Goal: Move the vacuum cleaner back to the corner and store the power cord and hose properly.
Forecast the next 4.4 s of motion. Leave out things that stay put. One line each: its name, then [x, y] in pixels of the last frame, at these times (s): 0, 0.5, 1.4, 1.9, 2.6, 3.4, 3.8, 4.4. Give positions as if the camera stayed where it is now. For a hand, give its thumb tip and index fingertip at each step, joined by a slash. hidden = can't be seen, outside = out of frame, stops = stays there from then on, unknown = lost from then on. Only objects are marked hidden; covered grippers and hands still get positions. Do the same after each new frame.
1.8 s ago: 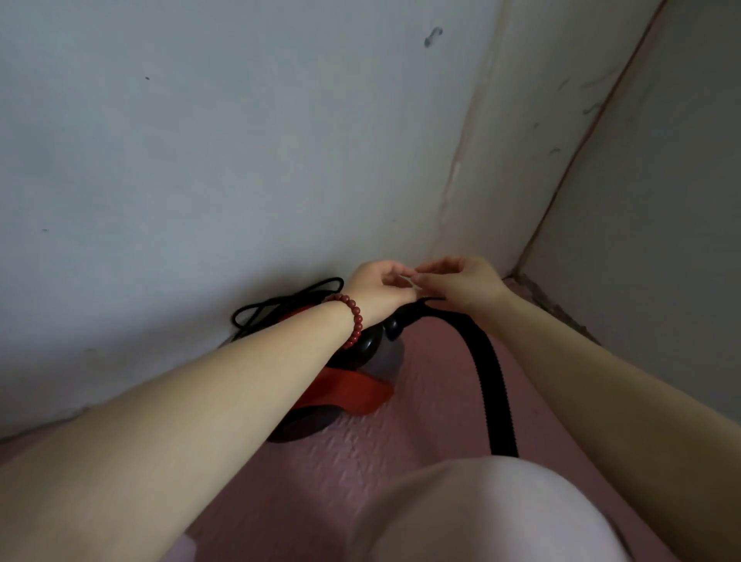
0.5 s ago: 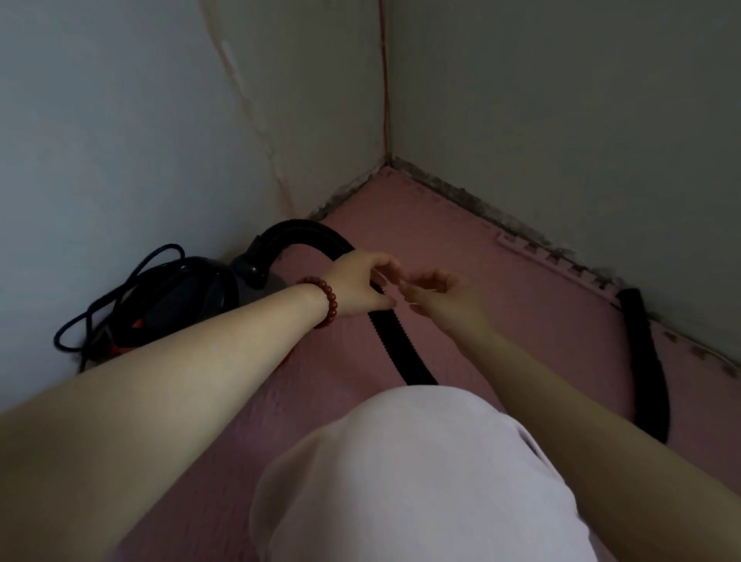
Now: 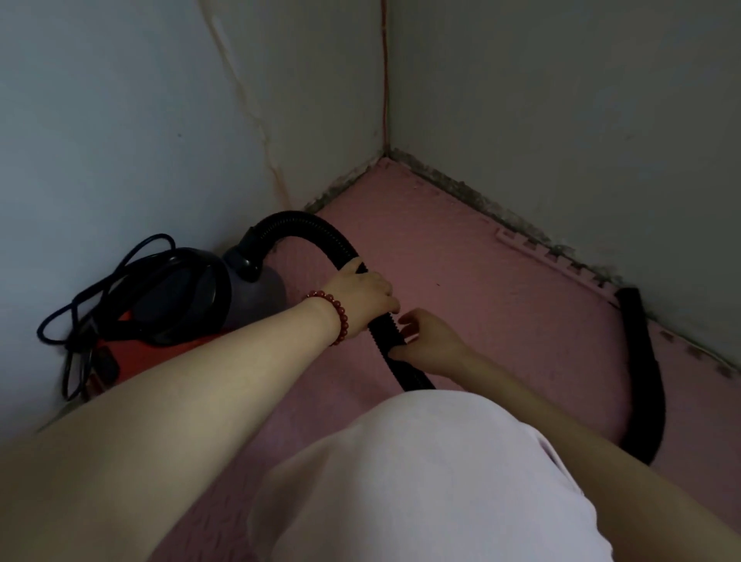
black ribbed vacuum hose: [390, 345] [402, 266] [220, 12] [273, 12] [158, 47] outside hidden hidden
left hand: [372, 313]/[402, 301] [375, 249]/[395, 227] [223, 100]/[205, 8] [189, 71]/[170, 5] [141, 140]/[125, 63] outside outside outside
right hand: [386, 351]/[398, 320] [392, 285]/[399, 264] [248, 78]/[253, 51] [321, 83]/[324, 43] [240, 103]/[227, 34] outside outside unknown

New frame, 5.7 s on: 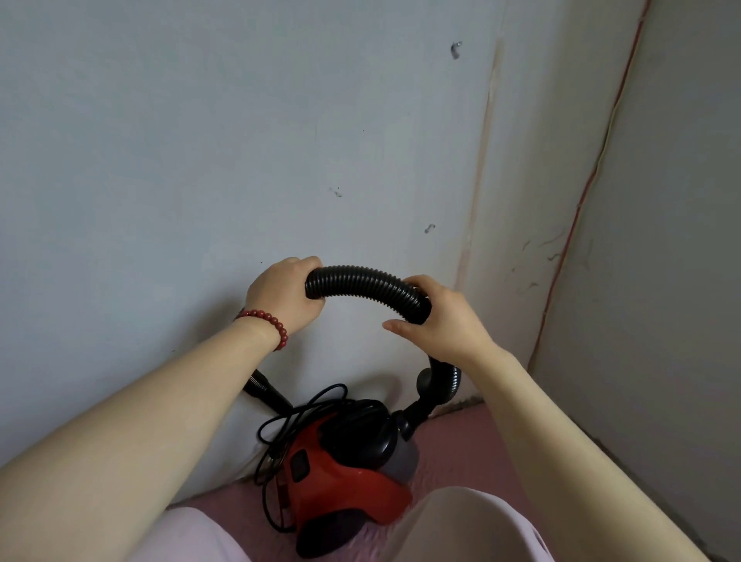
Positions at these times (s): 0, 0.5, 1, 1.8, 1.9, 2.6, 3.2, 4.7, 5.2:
black ribbed vacuum hose: [376, 285] [343, 278] [343, 270] [331, 330] [337, 336] [383, 358] [398, 345] [407, 358] [400, 363]
left hand: [315, 289]/[320, 286] [305, 293]/[279, 296] [295, 284]/[277, 273] [289, 365]/[275, 343] [299, 369]/[289, 341] [305, 432]/[318, 389] [311, 423]/[331, 376] [315, 412]/[336, 387] [332, 406]/[339, 390]
right hand: [383, 322]/[399, 286] [358, 293]/[376, 269] [351, 288]/[385, 266] [333, 338]/[345, 318] [340, 344]/[348, 324] [381, 361]/[389, 340] [346, 393]/[344, 370] [354, 393]/[358, 383] [347, 403]/[347, 389]

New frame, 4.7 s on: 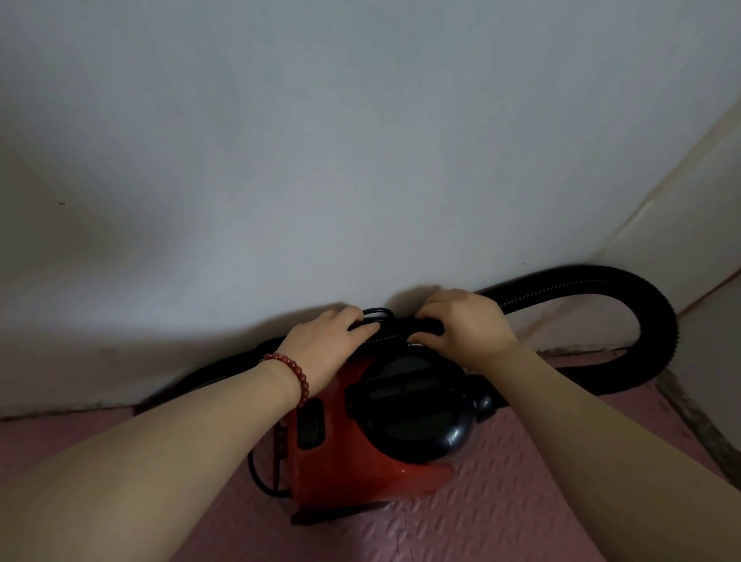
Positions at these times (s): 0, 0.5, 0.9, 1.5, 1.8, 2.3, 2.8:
black ribbed vacuum hose: [515, 294] [497, 299] [495, 301] [474, 307] [482, 296] [485, 294] [491, 290]
left hand: [341, 347]/[380, 314] [369, 342]/[383, 317] [352, 345]/[379, 317] [324, 355]/[337, 324] [357, 347]/[359, 316] [370, 341]/[365, 312] [367, 326]/[364, 295]
right hand: [408, 332]/[416, 314] [393, 342]/[394, 318] [394, 341]/[390, 316] [367, 347]/[357, 322] [367, 341]/[370, 313] [368, 338]/[372, 316] [374, 324]/[377, 292]

